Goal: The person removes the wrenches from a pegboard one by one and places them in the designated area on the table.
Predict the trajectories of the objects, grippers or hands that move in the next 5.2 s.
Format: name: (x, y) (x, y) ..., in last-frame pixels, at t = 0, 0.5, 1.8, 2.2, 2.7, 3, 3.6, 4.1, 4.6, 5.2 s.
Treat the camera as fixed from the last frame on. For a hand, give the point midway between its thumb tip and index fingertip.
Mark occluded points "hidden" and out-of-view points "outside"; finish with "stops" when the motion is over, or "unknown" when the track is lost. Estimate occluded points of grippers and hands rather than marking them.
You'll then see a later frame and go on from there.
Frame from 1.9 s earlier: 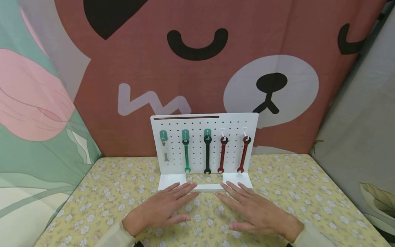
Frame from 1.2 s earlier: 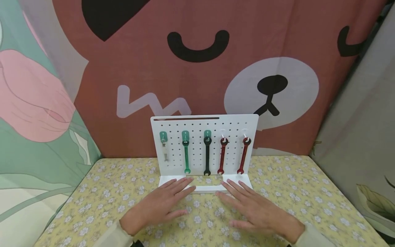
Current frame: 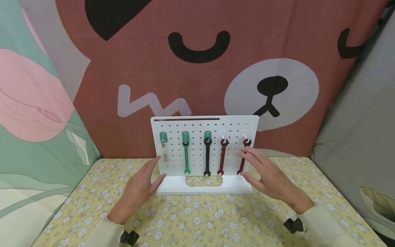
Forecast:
small silver wrench: (165, 152) (165, 152) (165, 152) (166, 155) (165, 158) (165, 159) (163, 160) (162, 159) (150, 168) (143, 179)
left hand: (164, 167) (163, 156) (168, 158) (168, 161) (167, 163) (167, 164) (165, 164) (164, 162) (152, 173) (144, 180)
right hand: (241, 163) (249, 150) (254, 122) (256, 118) (254, 119) (252, 120) (253, 121) (253, 121) (253, 119) (255, 117)

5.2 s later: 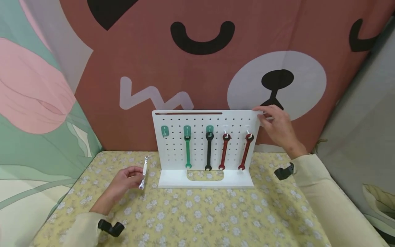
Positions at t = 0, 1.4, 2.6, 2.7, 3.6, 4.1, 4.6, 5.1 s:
small silver wrench: (144, 172) (149, 183) hidden hidden (148, 183) stops
left hand: (145, 173) (151, 185) (177, 165) (181, 161) (192, 153) (191, 155) stops

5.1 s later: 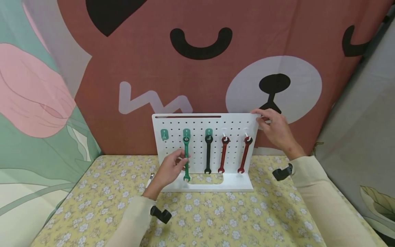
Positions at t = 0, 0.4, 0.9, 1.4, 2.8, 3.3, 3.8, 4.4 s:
green wrench: (186, 159) (186, 161) (182, 163) (167, 170) (135, 189) stops
left hand: (190, 159) (190, 159) (186, 160) (171, 167) (140, 183) (141, 185) (140, 186) (150, 179)

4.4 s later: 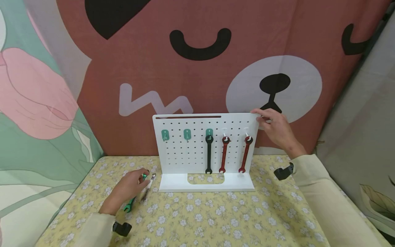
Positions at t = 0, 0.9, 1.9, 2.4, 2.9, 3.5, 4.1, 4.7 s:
black wrench: (209, 154) (209, 154) (210, 156) (211, 159) (211, 162) (212, 162) (204, 166) (173, 180)
left hand: (151, 179) (197, 162) (212, 158) (213, 160) (214, 161) (214, 161) (206, 165) (176, 177)

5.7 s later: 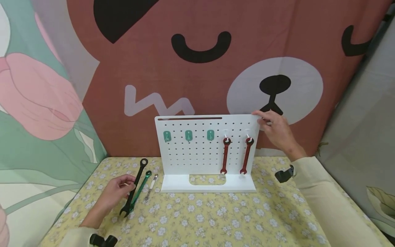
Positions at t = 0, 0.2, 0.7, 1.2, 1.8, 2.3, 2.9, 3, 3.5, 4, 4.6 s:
left hand: (137, 183) (136, 182) (134, 182) (134, 184) (133, 185) (144, 179) (190, 169) (197, 168) (218, 163) (223, 160) (230, 163)

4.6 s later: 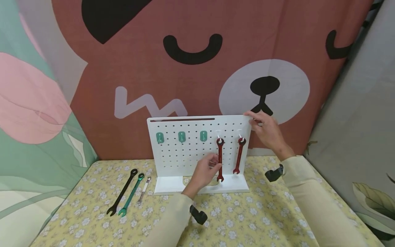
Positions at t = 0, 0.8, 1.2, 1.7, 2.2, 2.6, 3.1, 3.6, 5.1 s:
red wrench: (220, 160) (219, 164) (221, 163) (216, 166) (183, 177) (152, 178) (123, 187) (112, 187) (110, 193)
left hand: (223, 163) (223, 165) (224, 164) (220, 167) (186, 177) (156, 177) (128, 183) (115, 185) (112, 193)

